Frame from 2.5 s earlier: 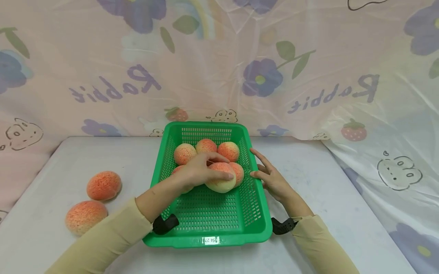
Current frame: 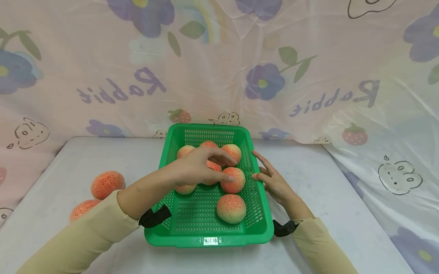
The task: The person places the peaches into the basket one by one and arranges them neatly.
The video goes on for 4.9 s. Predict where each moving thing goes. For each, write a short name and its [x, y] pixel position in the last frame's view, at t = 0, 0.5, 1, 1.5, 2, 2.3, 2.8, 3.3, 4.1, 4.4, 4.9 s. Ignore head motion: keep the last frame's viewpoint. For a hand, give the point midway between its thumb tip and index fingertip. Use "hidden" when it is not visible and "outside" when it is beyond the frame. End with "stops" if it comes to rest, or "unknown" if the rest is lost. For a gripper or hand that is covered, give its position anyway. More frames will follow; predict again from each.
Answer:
red and yellow peach: [108, 186] [108, 186] [108, 186] [108, 186] [108, 186] [108, 186] [108, 186] [108, 186] [125, 180] [126, 176] [130, 167]
left hand: [237, 173] [221, 167] [195, 161] [170, 162] [151, 164] [141, 163] [128, 159] [124, 165] [134, 170] [137, 165] [138, 157]

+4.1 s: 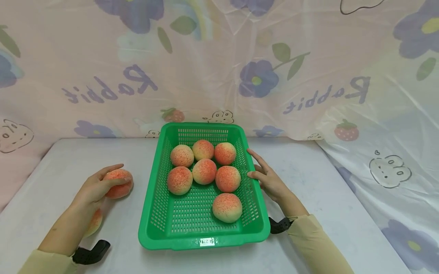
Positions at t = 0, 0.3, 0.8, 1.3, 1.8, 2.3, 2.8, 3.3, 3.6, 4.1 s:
red and yellow peach: [117, 183] [118, 179] [122, 169] [129, 162] [147, 160] [168, 162] [186, 167] [200, 175] [203, 181] [198, 197]
left hand: [126, 171] [129, 166] [130, 158] [139, 152] [156, 151] [180, 155] [197, 162] [212, 172] [216, 180] [219, 179]

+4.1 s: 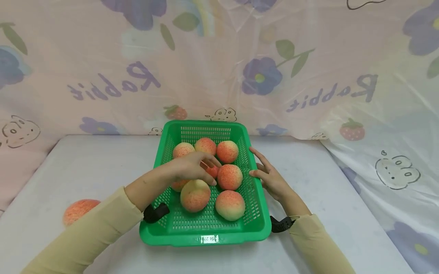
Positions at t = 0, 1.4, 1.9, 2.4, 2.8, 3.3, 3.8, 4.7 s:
red and yellow peach: [82, 214] [82, 214] [82, 214] [82, 214] [82, 214] [87, 211] [96, 202] [124, 167]
left hand: [220, 177] [141, 163] [113, 168] [85, 194] [85, 208] [88, 207] [97, 199] [130, 168]

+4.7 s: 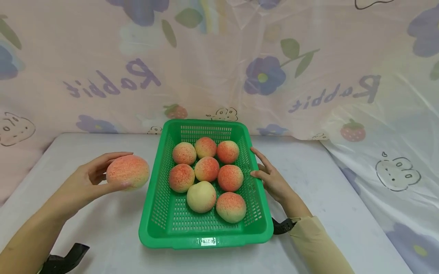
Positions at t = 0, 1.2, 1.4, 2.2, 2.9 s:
red and yellow peach: [128, 173] [169, 185] [173, 191] [179, 215] [179, 215]
left hand: [129, 170] [175, 184] [179, 192] [181, 201] [178, 164]

